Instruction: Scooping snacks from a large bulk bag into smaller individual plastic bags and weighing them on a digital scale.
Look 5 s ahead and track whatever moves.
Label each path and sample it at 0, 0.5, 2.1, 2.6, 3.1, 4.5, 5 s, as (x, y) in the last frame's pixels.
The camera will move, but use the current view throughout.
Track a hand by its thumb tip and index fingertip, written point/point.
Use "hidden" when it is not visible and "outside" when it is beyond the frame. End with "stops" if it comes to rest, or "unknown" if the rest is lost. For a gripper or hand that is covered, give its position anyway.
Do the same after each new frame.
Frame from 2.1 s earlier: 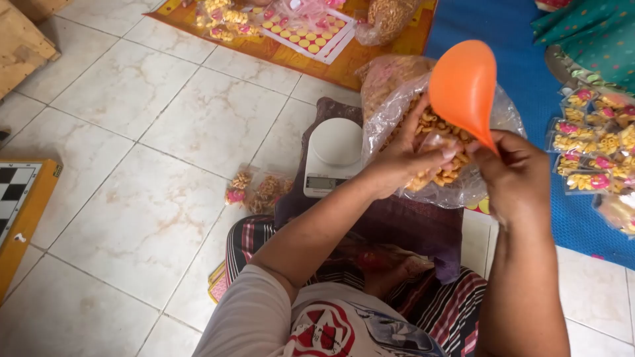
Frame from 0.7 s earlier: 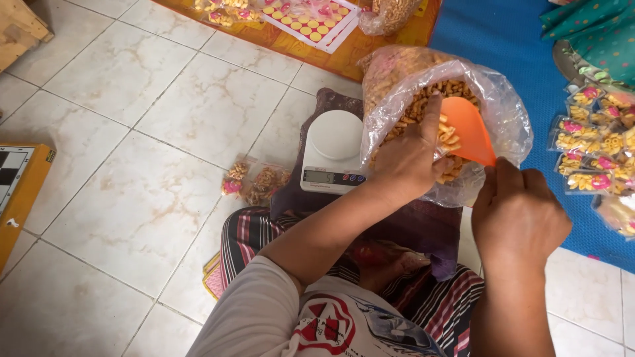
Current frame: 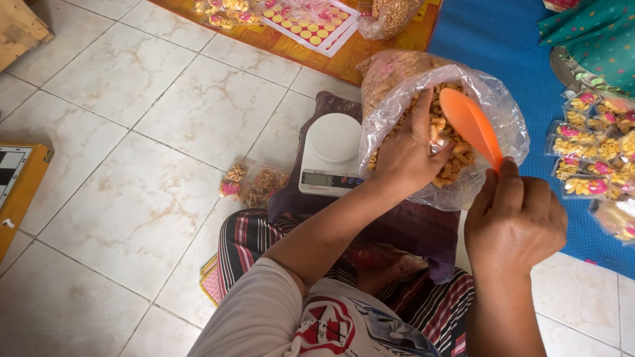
orange plastic scoop: (473, 126) (465, 129) outside (535, 241) (430, 187) (474, 211) (466, 212)
small clear snack bag with pink label: (437, 147) (427, 180) (588, 265) (466, 246) (417, 241) (405, 233) (406, 235)
left hand: (447, 149)/(424, 90) (445, 192)/(450, 130) (385, 247)/(404, 208) (402, 234)/(414, 197) (418, 235)/(425, 223) (406, 224)/(407, 225) (405, 222)/(407, 219)
right hand: (498, 170)/(510, 160) (466, 180)/(465, 159) (604, 326)/(614, 297) (511, 256)/(515, 248) (458, 224)/(463, 213) (433, 238)/(443, 231) (430, 233)/(442, 228)

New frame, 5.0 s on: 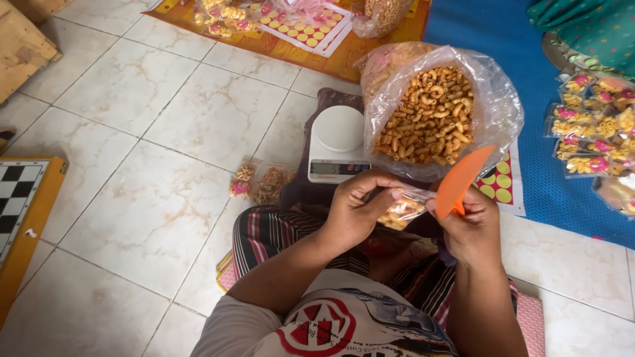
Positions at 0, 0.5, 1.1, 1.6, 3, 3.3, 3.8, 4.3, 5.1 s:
orange plastic scoop: (459, 183) (463, 178) (387, 210) (366, 215) (341, 243) (346, 240) (364, 238) (364, 235) (498, 177)
small clear snack bag with pink label: (404, 208) (406, 209) (380, 233) hidden (342, 125) (346, 122) (308, 118) (276, 174) (280, 175)
left hand: (399, 192)/(401, 189) (403, 190)/(406, 187) (386, 212)/(385, 210) (351, 195)/(356, 199) (310, 154)/(320, 137) (336, 149)/(343, 132) (302, 119)/(304, 120) (270, 170)/(265, 157) (394, 196)/(398, 173)
right hand: (427, 207)/(438, 200) (422, 202)/(433, 195) (390, 221)/(393, 216) (379, 216)/(382, 218) (370, 247)/(363, 233) (377, 244)/(371, 239) (392, 248)/(397, 249) (391, 259)/(386, 258) (444, 211)/(456, 197)

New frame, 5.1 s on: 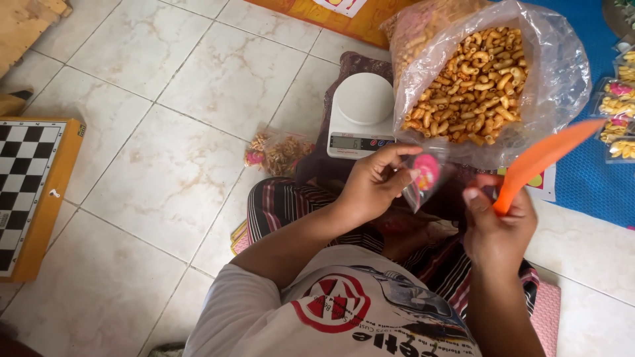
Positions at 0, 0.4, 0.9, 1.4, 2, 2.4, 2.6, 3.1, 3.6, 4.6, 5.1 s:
orange plastic scoop: (536, 161) (455, 178) (453, 168) (430, 156) (488, 52) (505, 76) (465, 83) (492, 88) (496, 86) (536, 59) (494, 33)
small clear snack bag with pink label: (423, 177) (427, 205) (430, 194) (426, 192) (408, 253) (398, 239) (391, 223) (453, 143) (471, 103) (474, 92) (478, 96)
left hand: (414, 177)/(420, 153) (438, 187)/(444, 172) (421, 184)/(438, 178) (424, 203)/(417, 203) (412, 275)/(399, 265) (403, 263)/(412, 237) (400, 250)/(406, 201) (463, 156)/(451, 94) (471, 115)/(457, 50) (494, 112)/(466, 51) (487, 115)/(470, 52)
right hand: (469, 195)/(483, 181) (429, 204)/(441, 191) (443, 194)/(457, 184) (448, 194)/(457, 178) (488, 87)/(495, 70) (514, 125)/(523, 104) (474, 128)/(480, 110) (521, 134)/(524, 113) (524, 143)/(530, 114) (537, 132)/(551, 110) (496, 104)/(496, 101)

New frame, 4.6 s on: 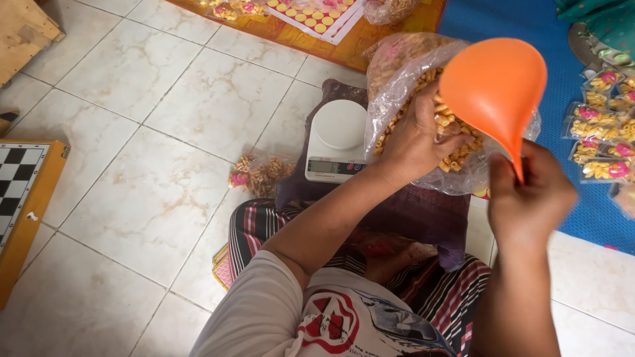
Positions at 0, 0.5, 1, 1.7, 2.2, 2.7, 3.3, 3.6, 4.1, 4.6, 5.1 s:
orange plastic scoop: (496, 94) (459, 70) (481, 68) (486, 118) (430, 112) (465, 121) (462, 108) (471, 109) (513, 96) (444, 154) (502, 230)
small clear snack bag with pink label: (446, 121) (449, 125) (456, 122) (397, 161) (377, 174) (427, 151) (438, 123) (440, 124) (439, 136) (433, 190) (453, 244)
left hand: (465, 139)/(436, 84) (458, 142)/(439, 86) (454, 147)/(433, 90) (421, 181)/(398, 131) (402, 196)/(381, 147) (432, 166)/(426, 134) (438, 140)/(422, 112) (442, 138)/(423, 105) (451, 150)/(427, 105) (438, 194)/(428, 170) (414, 235)/(405, 177)
right hand: (502, 160)/(513, 140) (465, 133)/(465, 130) (485, 122)/(488, 123) (514, 179)/(538, 152) (445, 145)/(451, 146) (504, 161)/(507, 150) (488, 161)/(502, 137) (499, 164)/(510, 144) (522, 167)/(544, 161) (444, 183)/(449, 172) (503, 254)/(505, 247)

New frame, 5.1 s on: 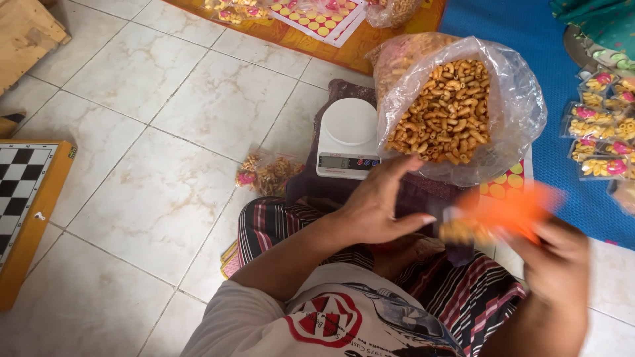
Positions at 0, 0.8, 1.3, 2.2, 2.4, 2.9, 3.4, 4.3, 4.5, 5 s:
orange plastic scoop: (511, 211) (626, 311) (414, 191) (472, 117) (443, 108) (425, 107) (432, 106) (471, 103) (471, 99) (483, 101)
small clear snack bag with pink label: (462, 227) (589, 317) (412, 230) (380, 197) (385, 197) (396, 188) (403, 187) (432, 142) (437, 143) (436, 138)
left hand: (426, 217)/(417, 160) (399, 201)/(388, 156) (422, 233)/(433, 209) (372, 163)/(399, 163) (376, 163)/(404, 165) (389, 157)/(407, 153) (398, 148)/(415, 145) (429, 96)/(453, 123) (437, 98)/(455, 122) (432, 96)/(454, 112)
right hand: (512, 235)/(514, 228) (570, 284)/(569, 274) (448, 212)/(437, 198) (505, 152)/(507, 136) (470, 137)/(470, 138) (442, 135)/(446, 132) (450, 132)/(448, 128) (512, 145)/(514, 122) (515, 140)/(515, 121) (535, 143)/(533, 123)

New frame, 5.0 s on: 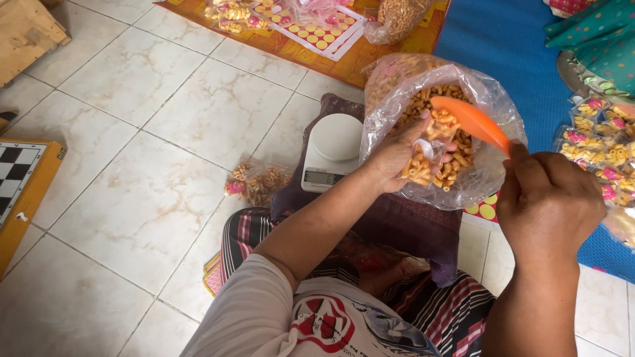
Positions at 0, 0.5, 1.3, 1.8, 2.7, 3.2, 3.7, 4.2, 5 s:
orange plastic scoop: (472, 121) (477, 128) (459, 163) (393, 227) (350, 214) (442, 141) (405, 136) (436, 146) (479, 175)
small clear snack bag with pink label: (427, 154) (427, 152) (408, 190) (407, 246) (350, 246) (344, 215) (349, 205) (386, 194) (391, 208)
left hand: (424, 113)/(445, 129) (424, 116)/(440, 127) (405, 179)/(425, 137) (398, 239)/(414, 167) (343, 248)/(381, 239) (325, 192)/(369, 190) (334, 184)/(368, 176) (376, 168)/(407, 173) (370, 169)/(422, 188)
right hand: (520, 164)/(519, 144) (530, 170)/(524, 153) (495, 207)/(512, 187) (407, 244)/(408, 226) (379, 239)/(378, 236) (468, 178)/(473, 164) (427, 163)/(430, 153) (478, 190)/(482, 173) (449, 215)/(450, 193)

